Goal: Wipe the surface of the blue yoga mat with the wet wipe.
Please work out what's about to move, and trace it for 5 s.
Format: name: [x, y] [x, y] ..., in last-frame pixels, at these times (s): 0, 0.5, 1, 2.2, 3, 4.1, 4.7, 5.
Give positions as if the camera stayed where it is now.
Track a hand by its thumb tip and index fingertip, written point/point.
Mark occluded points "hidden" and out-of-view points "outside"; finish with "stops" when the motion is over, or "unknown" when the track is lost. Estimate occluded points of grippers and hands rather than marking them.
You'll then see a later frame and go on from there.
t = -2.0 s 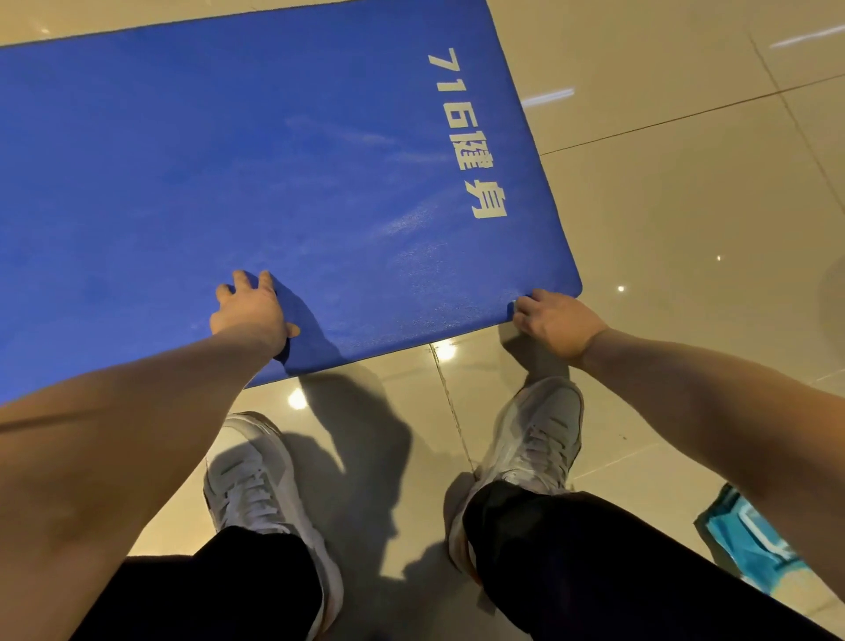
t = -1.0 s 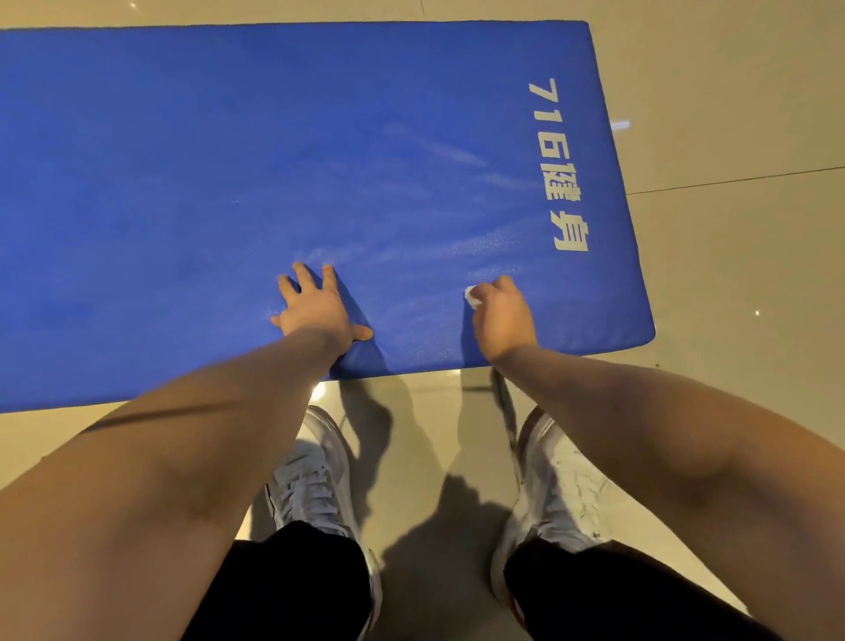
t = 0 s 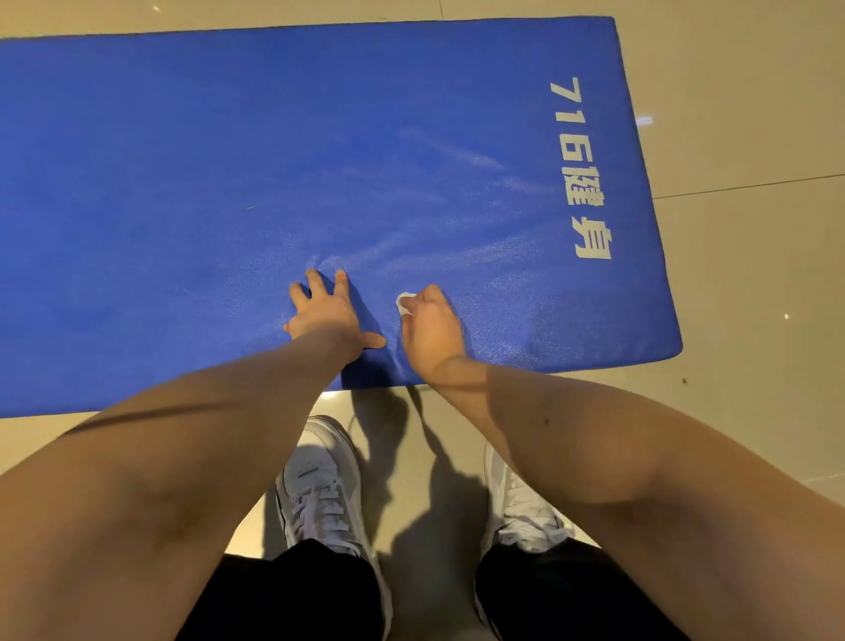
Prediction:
white wet wipe: [405, 303] [473, 256] [474, 234] [394, 209] [381, 192] [472, 122] [450, 104] [399, 113]
left hand: [385, 337]/[338, 272] [389, 299]/[329, 257] [387, 289]/[319, 242] [373, 232]/[310, 205] [373, 231]/[316, 175] [364, 197]/[310, 175] [354, 168]/[299, 136] [355, 171]/[300, 135]
right hand: [411, 315]/[406, 316] [465, 284]/[451, 284] [478, 248]/[474, 240] [403, 237]/[395, 232] [387, 210]/[382, 199] [465, 139]/[468, 128] [453, 122]/[449, 113] [399, 131]/[396, 124]

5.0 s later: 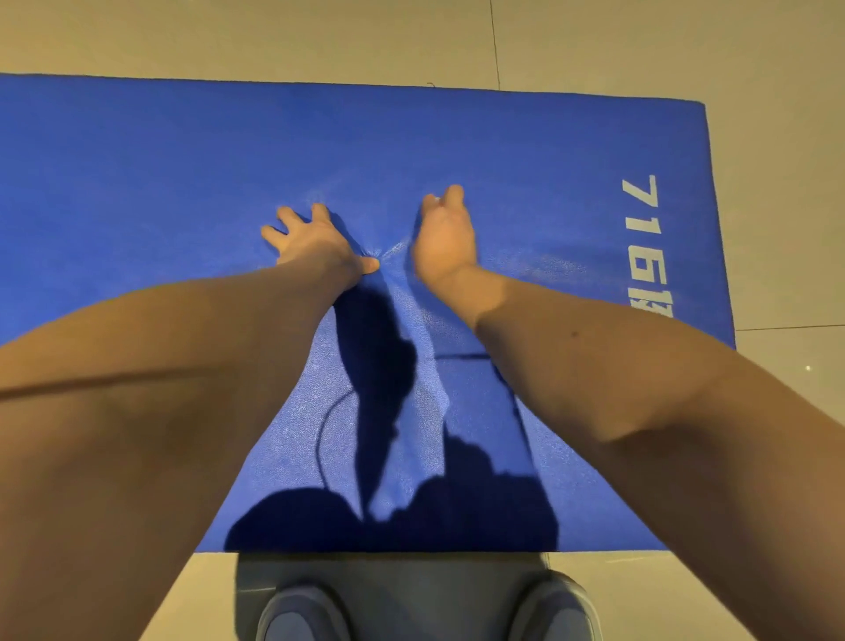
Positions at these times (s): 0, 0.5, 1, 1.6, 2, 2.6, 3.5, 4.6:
white wet wipe: [437, 200] [490, 176] [498, 144] [473, 120] [385, 110] [422, 84] [392, 111] [410, 469]
left hand: [378, 265]/[318, 215] [380, 256]/[313, 210] [381, 224]/[322, 185] [380, 227]/[322, 183] [380, 227]/[323, 182] [382, 229]/[327, 182] [380, 228]/[325, 183] [336, 506]/[286, 466]
right hand: [435, 221]/[431, 210] [477, 198]/[476, 186] [490, 160]/[490, 149] [476, 138]/[469, 130] [389, 127]/[384, 130] [421, 108]/[424, 96] [409, 128]/[402, 134] [422, 482]/[405, 469]

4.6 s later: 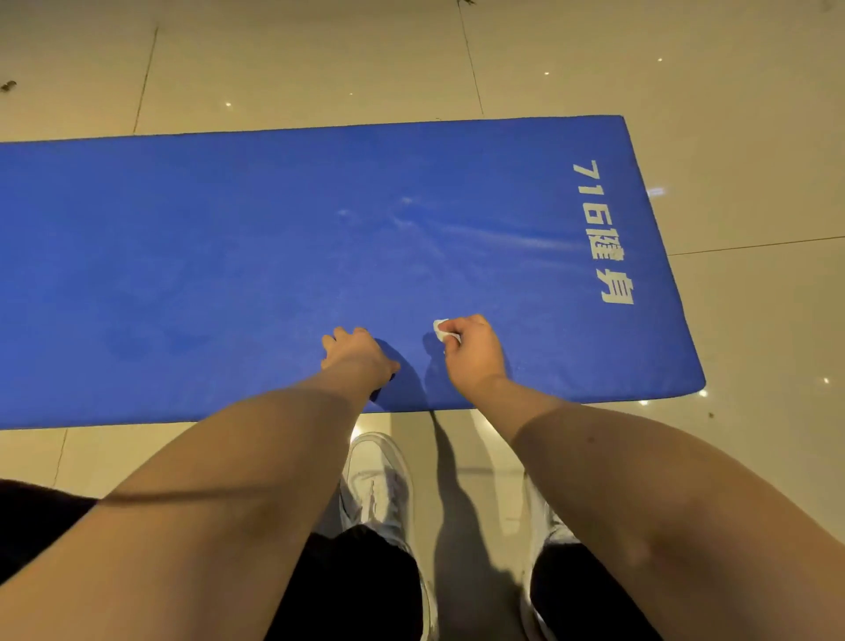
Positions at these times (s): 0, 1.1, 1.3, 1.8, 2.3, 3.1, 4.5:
white wet wipe: [445, 330] [440, 350] [463, 369] [407, 374] [447, 368] [427, 352] [451, 324]
left hand: [396, 363]/[360, 345] [358, 383]/[334, 379] [355, 390]/[326, 371] [348, 396]/[319, 355] [351, 400]/[314, 350] [353, 392]/[317, 338] [353, 389]/[317, 338]
right hand: [454, 336]/[441, 333] [443, 350]/[446, 361] [469, 375]/[465, 368] [406, 388]/[407, 381] [451, 387]/[440, 390] [426, 357]/[428, 359] [450, 337]/[440, 332]

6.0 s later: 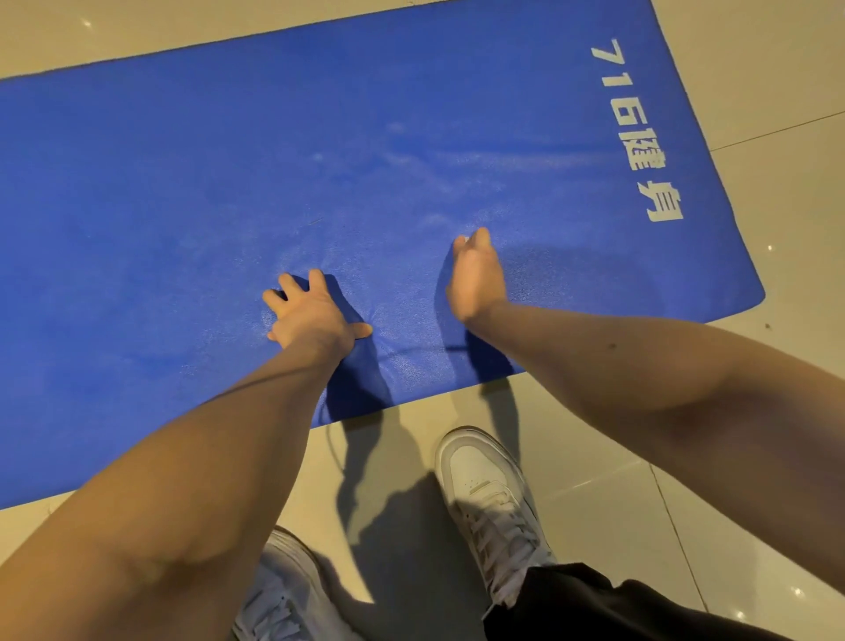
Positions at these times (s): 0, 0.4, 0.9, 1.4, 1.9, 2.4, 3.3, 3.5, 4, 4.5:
white wet wipe: [465, 241] [415, 246] [397, 232] [456, 195] [411, 195] [349, 208] [395, 152] [437, 131] [382, 158] [406, 157]
left hand: [369, 331]/[314, 283] [367, 302]/[310, 273] [363, 295]/[305, 242] [364, 295]/[307, 244] [364, 294]/[307, 245] [338, 242]/[291, 204] [343, 252]/[294, 203] stops
right hand: [463, 264]/[456, 251] [409, 261]/[422, 272] [394, 256]/[393, 257] [454, 214]/[454, 202] [428, 214]/[417, 205] [373, 239]/[355, 235] [409, 170]/[395, 161] [432, 155]/[425, 139] [392, 157]/[380, 151] [428, 147]/[419, 134]

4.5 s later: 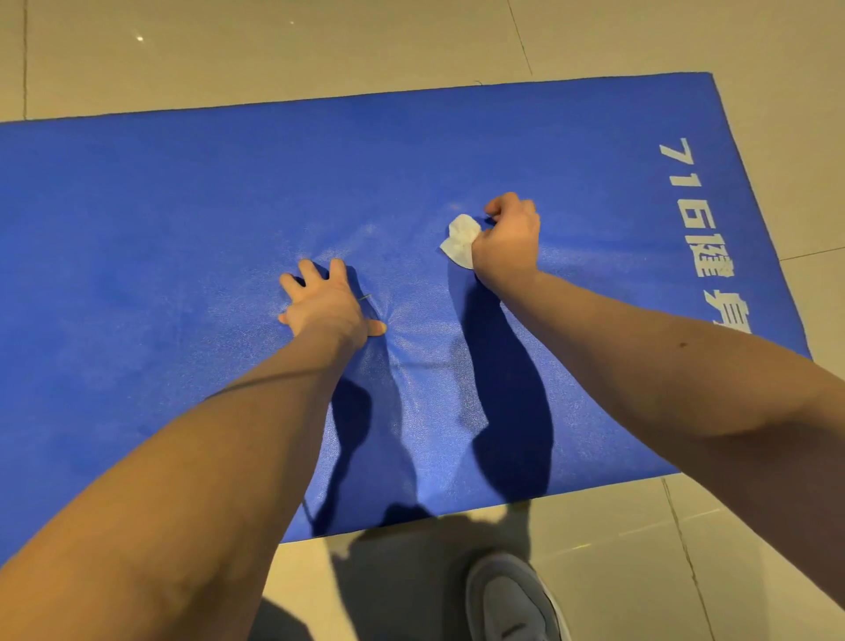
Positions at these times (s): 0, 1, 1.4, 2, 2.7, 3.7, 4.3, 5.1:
white wet wipe: [462, 241] [389, 236] [446, 199] [477, 171] [445, 161] [451, 124] [424, 102] [463, 95]
left hand: [386, 332]/[336, 271] [372, 284]/[325, 214] [373, 286]/[327, 221] [379, 248]/[334, 188] stops
right hand: [488, 234]/[479, 219] [409, 238]/[406, 238] [446, 215]/[442, 207] [472, 187]/[470, 172] [450, 177]/[448, 163] [427, 156]/[438, 128] [408, 131]/[420, 100] [446, 118]/[464, 89]

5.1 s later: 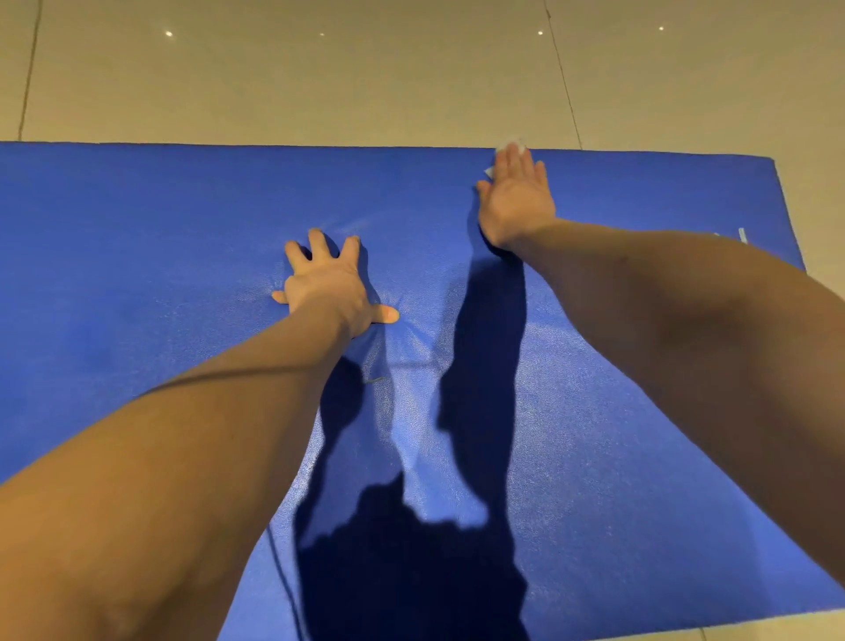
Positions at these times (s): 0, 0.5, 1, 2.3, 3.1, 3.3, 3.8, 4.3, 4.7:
white wet wipe: [507, 160] [429, 189] [395, 245] [475, 576] [467, 617] [421, 616] [471, 607] [322, 626] [446, 587]
left hand: [398, 320]/[352, 246] [398, 320]/[353, 247] [398, 318]/[348, 243] [333, 638]/[275, 541] [335, 634]/[277, 533] [336, 632]/[279, 530] [314, 634]/[275, 532] [276, 623]/[229, 535] [279, 625]/[227, 532]
right hand: [487, 183]/[508, 152] [433, 218]/[444, 179] [401, 287]/[394, 240] outside/[461, 592] outside/[459, 613] outside/[409, 614] outside/[465, 596] outside/[325, 628] outside/[425, 589]

